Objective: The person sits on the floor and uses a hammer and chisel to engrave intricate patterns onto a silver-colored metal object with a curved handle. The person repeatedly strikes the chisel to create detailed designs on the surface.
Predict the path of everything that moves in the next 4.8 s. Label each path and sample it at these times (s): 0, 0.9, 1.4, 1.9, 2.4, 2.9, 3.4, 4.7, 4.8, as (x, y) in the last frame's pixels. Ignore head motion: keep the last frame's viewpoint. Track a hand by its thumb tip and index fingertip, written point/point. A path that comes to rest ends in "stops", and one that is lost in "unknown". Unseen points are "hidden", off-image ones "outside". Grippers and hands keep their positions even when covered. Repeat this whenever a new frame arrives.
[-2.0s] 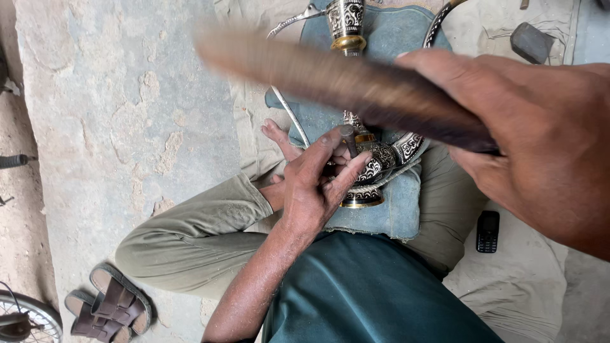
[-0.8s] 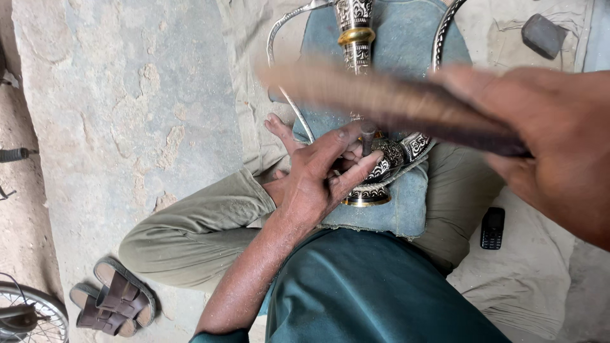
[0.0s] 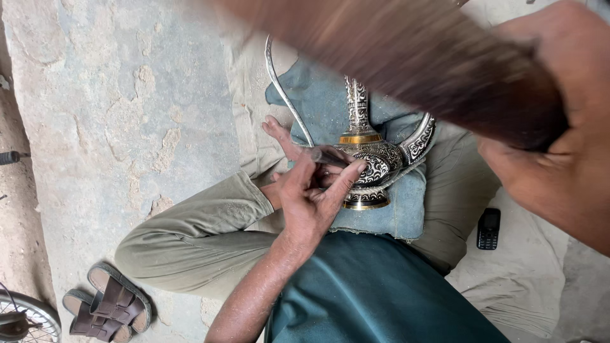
dark metal chisel: (330, 158) (332, 161) (302, 143) (432, 154) (428, 170) (271, 117) (284, 120) (252, 62) (275, 53)
wooden mallet stick: (400, 52) (247, 74) (553, 55) (562, 164) (525, 185) (442, 202) hidden hidden hidden
left hand: (358, 169)/(346, 165) (353, 167)/(334, 170) (329, 151)/(317, 144) (421, 176)/(445, 144) (401, 179)/(435, 158) (286, 124)/(276, 113) (298, 125)/(287, 115) (263, 58)/(261, 43) (287, 61)/(284, 48)
right hand: (462, 133)/(461, 69) (392, 97)/(399, 27) (503, 125)/(523, 114) (501, 207)/(516, 194) (512, 225)/(527, 224) (424, 221)/(443, 180) (456, 177)/(455, 159) (489, 108)/(497, 91) (468, 99)/(473, 83)

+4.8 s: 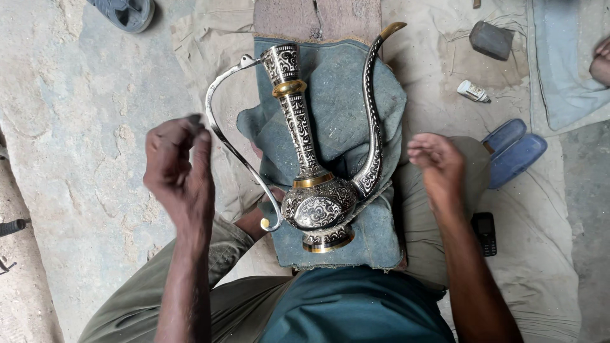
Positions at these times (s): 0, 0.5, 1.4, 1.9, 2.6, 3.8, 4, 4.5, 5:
engraved silver ewer with curved handle: (309, 162) (309, 162) (309, 162) (309, 162) (309, 162) (339, 204) (351, 211) (303, 316) (315, 289)
dark metal chisel: (193, 127) (410, 136) (431, 142) (430, 143) (434, 142) (240, 288) (255, 293) hidden hidden
wooden mallet stick: hidden hidden (551, 177) (511, 170) (498, 189) hidden hidden hidden hidden
left hand: (207, 132)/(202, 120) (414, 158)/(418, 134) (421, 161)/(444, 128) (419, 160)/(443, 126) (427, 159)/(444, 132) (281, 299)/(263, 250) (295, 304)/(282, 257) (235, 305)/(239, 280) (290, 282)/(275, 240)
right hand: (405, 129)/(407, 113) (395, 119)/(379, 116) (493, 226)/(513, 223) (503, 217)/(519, 213) (475, 232)/(496, 212) (329, 169)/(338, 162) (348, 195)/(349, 186) outside outside

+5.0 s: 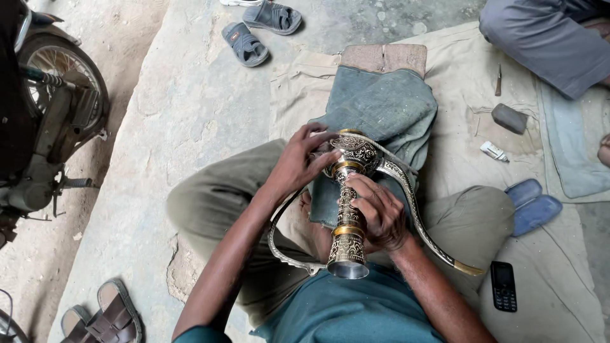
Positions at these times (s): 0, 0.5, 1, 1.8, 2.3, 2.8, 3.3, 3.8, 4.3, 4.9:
engraved silver ewer with curved handle: (351, 191) (335, 186) (358, 188) (383, 177) (385, 180) (400, 180) stops
dark metal chisel: hidden hidden (298, 163) (327, 161) (332, 161) (348, 160) (344, 106) (420, 92) (437, 98) (435, 98)
wooden mallet stick: hidden hidden hidden hidden hidden hidden hidden (494, 148) (532, 177) (540, 150)
left hand: (343, 154)/(339, 130) (314, 181)/(306, 184) (321, 169)/(319, 170) (346, 155)/(341, 160) (346, 154)/(344, 159) (365, 156)/(359, 158) (348, 118)/(351, 102) (412, 111)/(427, 87) (429, 108)/(447, 87) (429, 110)/(442, 89)
right hand: (341, 204)/(357, 197) (386, 213)/(384, 199) (437, 215)/(431, 192) (394, 105)/(383, 77) (305, 110)/(311, 106) (359, 74)/(348, 61) (393, 182)/(393, 182) (473, 161)/(476, 141) (499, 196)/(504, 186) (511, 184)/(511, 176)

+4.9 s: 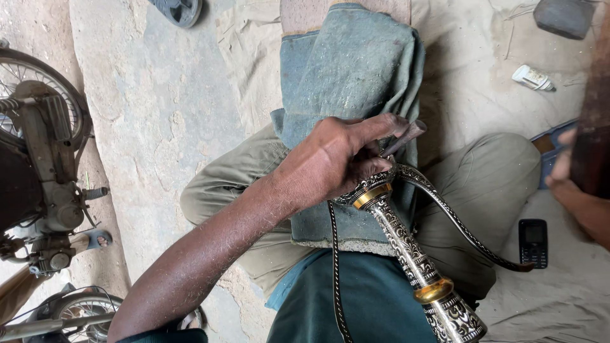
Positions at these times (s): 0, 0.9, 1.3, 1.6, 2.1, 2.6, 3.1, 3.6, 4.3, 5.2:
dark metal chisel: (400, 142) (380, 137) (380, 141) (381, 135) (380, 135) (369, 141) (371, 140) (369, 142) (368, 147) (373, 153)
wooden mallet stick: (596, 129) (481, 177) (551, 131) (605, 166) (535, 150) (518, 158) (554, 132) (601, 201) (589, 151) (585, 231)
left hand: (393, 166)/(411, 124) (378, 165)/(390, 122) (379, 165)/(385, 122) (369, 164)/(382, 118) (367, 161)/(385, 117) (362, 163)/(377, 126) (358, 166)/(371, 124) (359, 165)/(373, 126) (357, 169)/(383, 129) (358, 175)/(388, 140)
right hand: (542, 184)/(544, 170) (521, 214)/(523, 188) (546, 169)/(555, 177) (543, 171)/(549, 179) (542, 180)/(549, 185) (534, 201)/(541, 205) (563, 178)/(571, 180) (562, 189)/(572, 190) (560, 193)/(565, 202) (568, 211)/(570, 208)

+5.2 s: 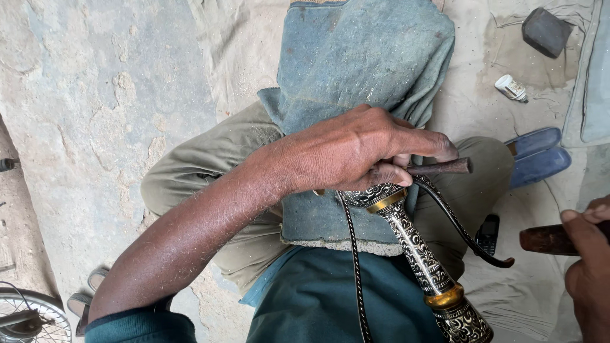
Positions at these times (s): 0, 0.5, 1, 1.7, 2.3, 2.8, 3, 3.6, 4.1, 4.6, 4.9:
dark metal chisel: (437, 169) (393, 126) (387, 117) (389, 122) (357, 144) (347, 145) (344, 146) (347, 148) (346, 150) (348, 153) (348, 157)
wooden mallet stick: (567, 239) (499, 173) (609, 22) (536, 93) (513, 179) outside (524, 58) outside (522, 110) (536, 83) (534, 97)
left hand: (415, 191)/(459, 158) (389, 162)/(393, 128) (382, 158)/(392, 107) (380, 160)/(391, 110) (355, 175)/(360, 134) (347, 180)/(348, 133) (344, 181)/(343, 134) (345, 181)/(348, 135) (344, 181)/(345, 136) (344, 183)/(347, 138) (343, 187)/(347, 143)
right hand: (554, 221)/(556, 218) (525, 225)/(532, 197) (558, 156)/(568, 127) (550, 162)/(558, 136) (551, 225)/(559, 202) (551, 183)/(560, 161) (547, 182)/(555, 161) (545, 188)/(553, 169) (543, 181)/(550, 163) (541, 183)/(549, 167) (547, 174)/(555, 159)

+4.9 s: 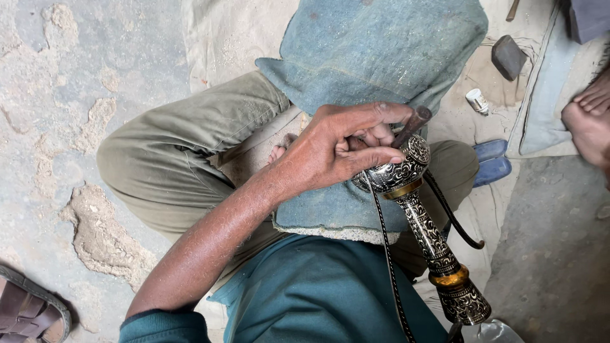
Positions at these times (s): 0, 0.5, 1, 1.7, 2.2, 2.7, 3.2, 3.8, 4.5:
dark metal chisel: (410, 129) (409, 136) (418, 114) (431, 119) (430, 133) (431, 188) (434, 197) stops
wooden mallet stick: (538, 101) (531, 121) (532, 136) (584, 52) (551, 124) (577, 283) (589, 199) (557, 218) (532, 221)
left hand: (398, 161)/(412, 114) (395, 166)/(409, 120) (405, 152)/(420, 105) (417, 156)/(436, 102) (419, 162)/(442, 114) (413, 202)/(443, 174) (417, 213)/(456, 185) (415, 204)/(453, 177) (419, 207)/(453, 181)
right hand: (541, 170)/(549, 157) (543, 174)/(552, 163) (546, 193)/(554, 183) (540, 173)/(549, 166) (542, 191)/(550, 186) (532, 239)/(539, 236) (525, 242)/(533, 241) (522, 254)/(529, 254) (523, 244)/(537, 255)

